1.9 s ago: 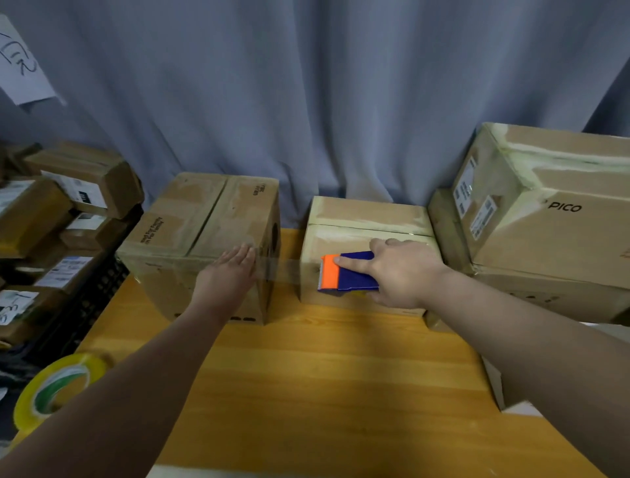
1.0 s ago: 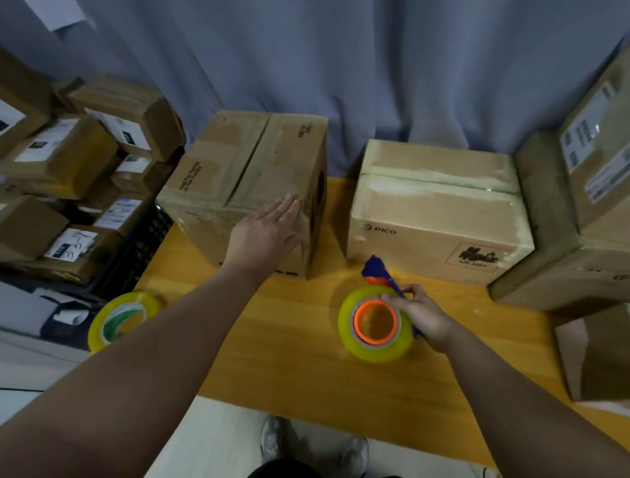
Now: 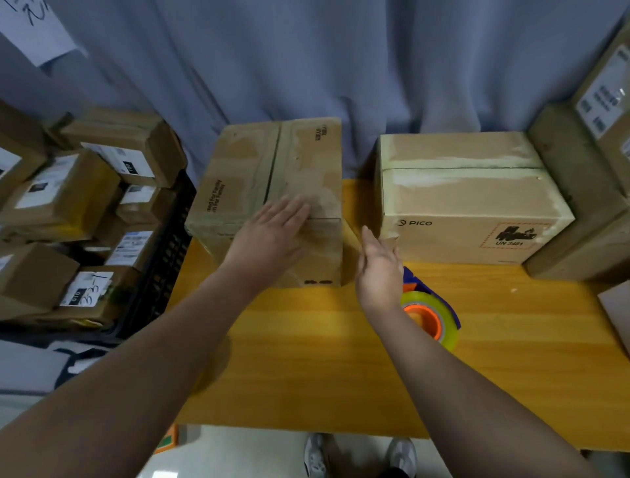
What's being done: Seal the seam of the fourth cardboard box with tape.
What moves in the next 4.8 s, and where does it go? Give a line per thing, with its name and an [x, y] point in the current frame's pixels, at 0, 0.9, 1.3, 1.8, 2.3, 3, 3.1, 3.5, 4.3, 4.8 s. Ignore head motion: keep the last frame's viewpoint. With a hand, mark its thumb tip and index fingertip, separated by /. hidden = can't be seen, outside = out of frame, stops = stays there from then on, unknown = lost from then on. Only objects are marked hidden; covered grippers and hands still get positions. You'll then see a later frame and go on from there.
left hand: [309, 240]/[308, 191] [301, 254]/[292, 213] [298, 245]/[296, 199] [298, 241]/[297, 195] [249, 233]/[279, 197] [211, 210]/[224, 197] [215, 220]/[225, 199] [216, 245]/[229, 207] [292, 238]/[285, 186] [313, 238]/[316, 193]
right hand: [364, 247]/[368, 224] [321, 300]/[344, 247] [331, 253]/[342, 206] [315, 249]/[341, 157] [316, 229]/[316, 212] [216, 209]/[228, 202] [216, 210]/[225, 190] [229, 251]/[233, 189] [303, 244]/[306, 204] [319, 233]/[323, 194]

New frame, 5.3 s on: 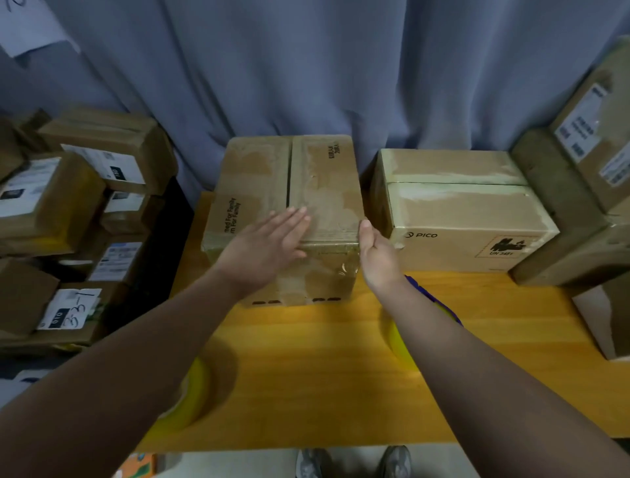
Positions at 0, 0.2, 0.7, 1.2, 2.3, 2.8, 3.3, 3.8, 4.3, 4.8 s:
brown cardboard box with black print: [286, 215] [291, 219] [278, 227] [283, 222] [289, 229] [304, 220] stops
blue and orange tape dispenser with tape roll: [417, 329] [417, 329] [417, 329] [417, 329] [417, 329] [438, 328] [527, 298] [570, 287] [549, 284] [316, 271]
left hand: [305, 248]/[303, 211] [248, 250]/[245, 223] [260, 278]/[262, 250] [339, 243]/[336, 194] [371, 249]/[381, 214] [386, 274]/[395, 239] [416, 228]/[420, 268] [422, 236]/[427, 251] [337, 231]/[341, 248] [215, 236]/[196, 264]
right hand: [365, 220]/[361, 220] [366, 220]/[357, 227] [332, 205]/[373, 193] [351, 221]/[375, 211] [401, 265]/[390, 253] [423, 328]/[424, 293] [444, 300]/[447, 239] [452, 290]/[450, 218] [401, 281]/[396, 217] [347, 219]/[292, 200]

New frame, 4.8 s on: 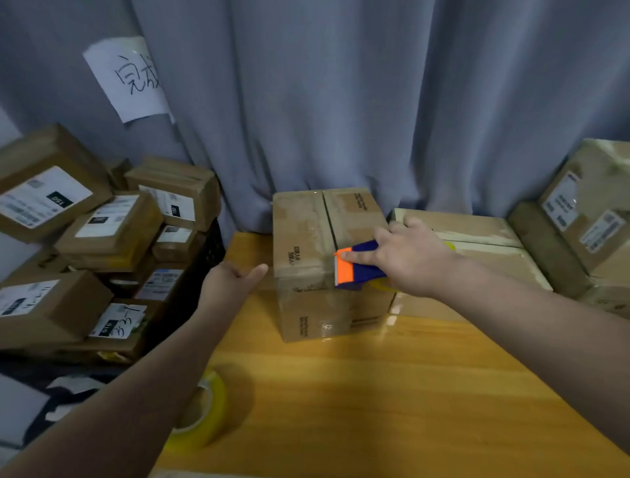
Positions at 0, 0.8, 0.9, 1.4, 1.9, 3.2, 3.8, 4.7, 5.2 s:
blue and orange tape dispenser with tape roll: [372, 264] [355, 251] [355, 250] [352, 254] [353, 253] [354, 254] [349, 259] [418, 261] [409, 264]
left hand: [263, 264]/[247, 285] [243, 266]/[227, 280] [242, 265]/[227, 280] [271, 285]/[264, 301] [274, 285]/[261, 300] [288, 300]/[291, 250] [269, 296]/[288, 273] [289, 291]/[294, 260] [338, 288]/[338, 247]
right hand: [370, 258]/[330, 239] [345, 255]/[307, 239] [345, 257]/[305, 240] [342, 263]/[305, 245] [342, 265]/[306, 245] [336, 260]/[305, 245] [344, 266]/[305, 250] [408, 263]/[356, 249] [393, 261]/[352, 253]

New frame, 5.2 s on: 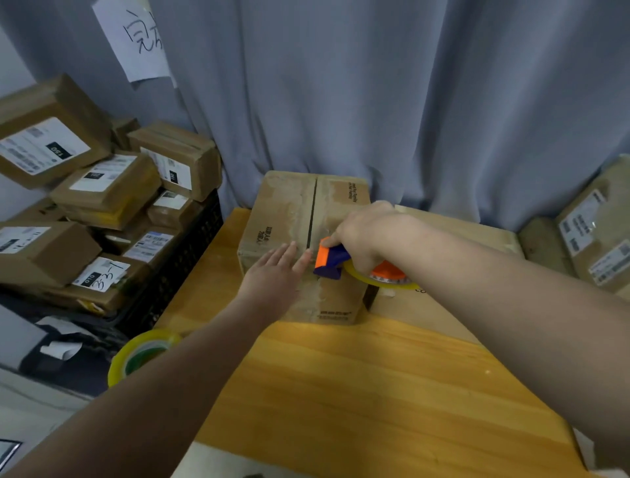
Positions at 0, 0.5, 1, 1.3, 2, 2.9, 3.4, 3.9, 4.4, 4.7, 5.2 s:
brown cardboard box with black print: [307, 246] [278, 236] [278, 238] [280, 240] [303, 247] [314, 239] [313, 236] [309, 236] [290, 235] [285, 236] [283, 235]
blue and orange tape dispenser with tape roll: [369, 264] [349, 267] [389, 287] [386, 290] [440, 287] [401, 337] [416, 374] [388, 381] stops
left hand: [304, 277]/[311, 235] [272, 270]/[284, 233] [311, 287]/[312, 242] [297, 270]/[296, 232] [326, 278]/[336, 243] [341, 280]/[342, 255] [334, 283]/[339, 255] [343, 284]/[340, 253] [342, 284]/[348, 243] [307, 283]/[322, 247] [311, 278]/[325, 244]
right hand: [359, 259]/[321, 244] [336, 261]/[300, 224] [376, 281]/[343, 243] [371, 281]/[342, 243] [417, 292]/[386, 243] [370, 318]/[370, 302] [419, 345]/[425, 341] [387, 340]/[397, 324] [355, 291]/[364, 271] [341, 294]/[346, 275] [319, 331]/[334, 298]

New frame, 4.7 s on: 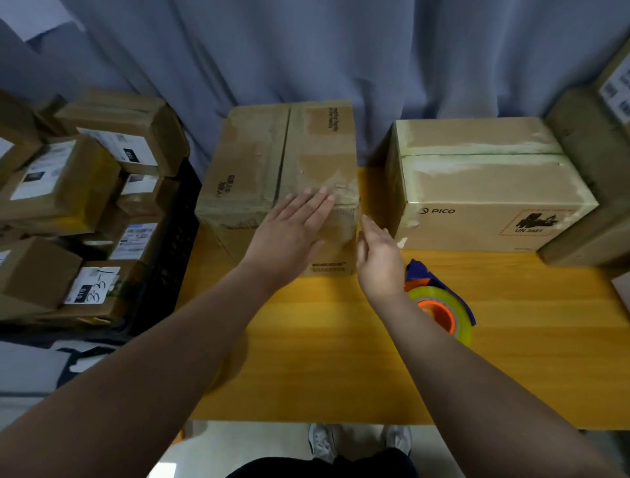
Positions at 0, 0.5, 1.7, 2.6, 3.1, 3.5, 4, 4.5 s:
brown cardboard box with black print: [282, 185] [282, 186] [277, 183] [298, 182] [303, 183] [300, 181] [305, 180] [306, 175]
left hand: [322, 236]/[329, 190] [325, 229]/[332, 185] [320, 218]/[333, 183] [255, 200]/[264, 180] [262, 228]/[260, 181] [331, 187]/[330, 156] [338, 208]/[331, 158] [366, 194]/[359, 156]
right hand: [363, 238]/[362, 215] [347, 284]/[354, 243] [335, 228]/[334, 188] [293, 187]/[291, 158] [262, 219]/[271, 169] [334, 176]/[333, 154] [370, 173]/[359, 156] [378, 165]/[389, 148]

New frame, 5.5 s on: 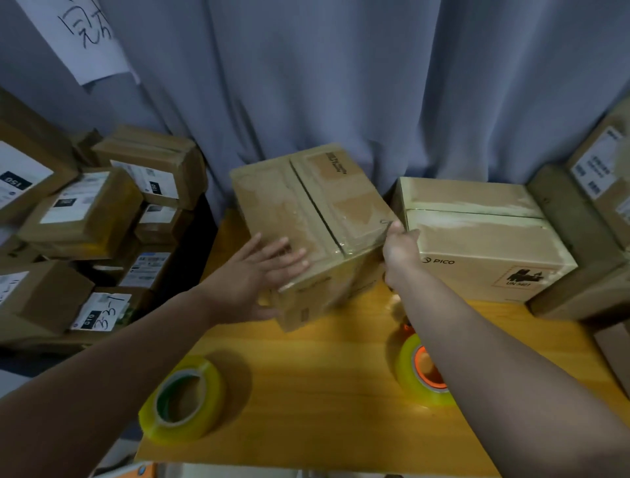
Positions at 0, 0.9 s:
brown cardboard box with black print: [315, 232] [329, 214]
left hand: [283, 310]/[310, 258] [389, 229]/[407, 204]
right hand: [398, 220]/[417, 227] [455, 253]/[445, 242]

